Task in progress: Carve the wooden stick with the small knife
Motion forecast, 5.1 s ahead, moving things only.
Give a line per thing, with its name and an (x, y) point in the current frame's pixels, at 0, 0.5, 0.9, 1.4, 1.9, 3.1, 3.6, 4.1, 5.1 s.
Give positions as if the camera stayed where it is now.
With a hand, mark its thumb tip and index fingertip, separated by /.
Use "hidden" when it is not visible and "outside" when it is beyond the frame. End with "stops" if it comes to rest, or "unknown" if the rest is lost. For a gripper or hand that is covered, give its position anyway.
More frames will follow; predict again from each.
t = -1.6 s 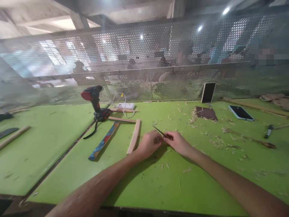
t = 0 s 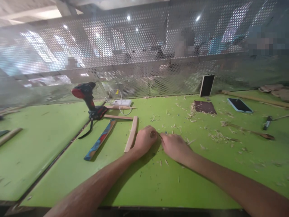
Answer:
small carving knife: (161, 137) (160, 137) (160, 136) (162, 137) (161, 137) (167, 130) (167, 128) (164, 129) (162, 127)
small thin wooden stick: (157, 134) (157, 134) (156, 133) hidden hidden hidden hidden (156, 128) (157, 129)
left hand: (153, 135)/(156, 136) (153, 135)/(156, 136) (152, 134)/(156, 134) (156, 136)/(159, 138) (156, 139)/(157, 140) (155, 135)/(156, 137) (153, 134)/(155, 135) (155, 129)/(156, 130) (155, 128)/(156, 128)
right hand: (163, 140)/(159, 141) (163, 140)/(158, 144) (162, 138)/(159, 145) (162, 139)/(159, 144) (162, 139)/(160, 147) (165, 131)/(167, 139) (164, 128)/(168, 137) (163, 132)/(161, 136) (165, 127)/(157, 126)

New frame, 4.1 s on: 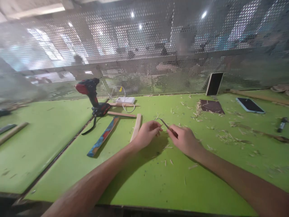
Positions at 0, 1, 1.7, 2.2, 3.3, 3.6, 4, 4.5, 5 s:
small carving knife: (169, 128) (167, 126) (175, 120) (172, 123) (169, 124) (168, 126) (168, 125) (170, 122) (175, 120)
small thin wooden stick: (161, 127) (162, 128) (161, 128) (160, 128) (167, 129) (162, 127) (163, 127) (163, 127) (167, 129)
left hand: (160, 128)/(161, 128) (160, 127)/(161, 126) (161, 130)/(162, 128) (157, 130)/(160, 129) (169, 130)/(168, 133) (163, 125)/(163, 129) stops
right hand: (168, 131)/(165, 135) (171, 126)/(162, 125) (174, 123)/(170, 122) (171, 127)/(172, 128) (166, 127)/(166, 131) (168, 127)/(163, 130) (169, 126)/(164, 128) (172, 123)/(167, 124) (174, 122)/(172, 124)

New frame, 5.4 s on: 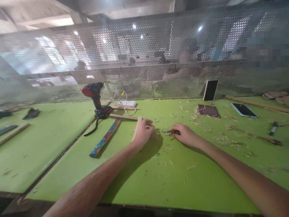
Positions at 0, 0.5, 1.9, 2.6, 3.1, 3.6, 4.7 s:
left hand: (153, 128)/(152, 123) (165, 133)/(165, 133) (169, 137)/(168, 140) (170, 137)/(168, 140) (169, 135)/(167, 139) (169, 136)/(166, 140) (172, 139)/(168, 142)
right hand: (172, 134)/(172, 137) (167, 130)/(169, 131) (166, 136)/(166, 136) (166, 136)/(167, 136) (167, 135)/(166, 135) (165, 136)/(166, 137) (166, 139)/(168, 141)

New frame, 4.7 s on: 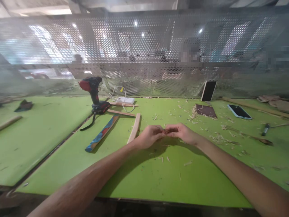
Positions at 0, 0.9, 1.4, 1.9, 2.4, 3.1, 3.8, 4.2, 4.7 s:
left hand: (170, 136)/(165, 139) (170, 137)/(166, 141) (170, 139)/(168, 141) (168, 135)/(166, 137) (168, 133)/(167, 138) (164, 134)/(165, 137) stops

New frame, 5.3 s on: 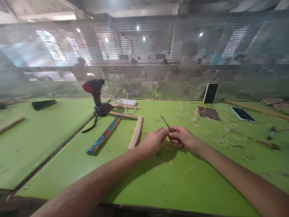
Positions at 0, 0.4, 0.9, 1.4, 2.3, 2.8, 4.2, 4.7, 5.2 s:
small carving knife: (170, 130) (171, 130) (170, 129) (167, 130) (162, 130) (161, 130) (176, 130) (169, 132) (165, 137)
small thin wooden stick: (168, 134) (168, 134) (168, 133) (166, 133) (165, 133) (163, 134) (167, 132) (161, 134) (161, 134)
left hand: (167, 135)/(168, 140) (167, 136)/(169, 139) (167, 135)/(167, 139) (165, 133)/(165, 139) (167, 130)/(167, 137) (165, 132)/(166, 136) (164, 134)/(166, 134) (158, 133)/(161, 135) (157, 134)/(160, 137)
right hand: (166, 133)/(166, 135) (166, 134)/(167, 135) (165, 131)/(167, 134) (164, 133)/(164, 136) (166, 132)/(161, 133) (164, 132)/(162, 135) (165, 130)/(167, 134) (167, 134)/(165, 139) (166, 140)/(163, 140)

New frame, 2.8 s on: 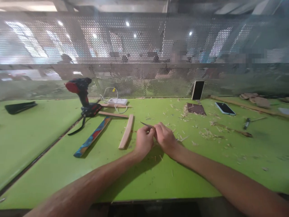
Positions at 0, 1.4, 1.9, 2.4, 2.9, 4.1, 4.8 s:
small carving knife: (152, 127) (166, 126) (160, 129) (157, 134) (157, 134) (156, 133) (160, 128)
left hand: (156, 129)/(157, 133) (155, 130)/(156, 131) (149, 131)/(152, 132) (149, 132)/(151, 134) (148, 132)/(151, 134) (149, 130)/(151, 130) (148, 133)/(150, 133)
right hand: (155, 129)/(153, 132) (155, 127)/(158, 130) (158, 131)/(157, 135) (158, 136)/(155, 137) (159, 137)/(154, 136) (160, 137)/(155, 138) (161, 131)/(158, 131)

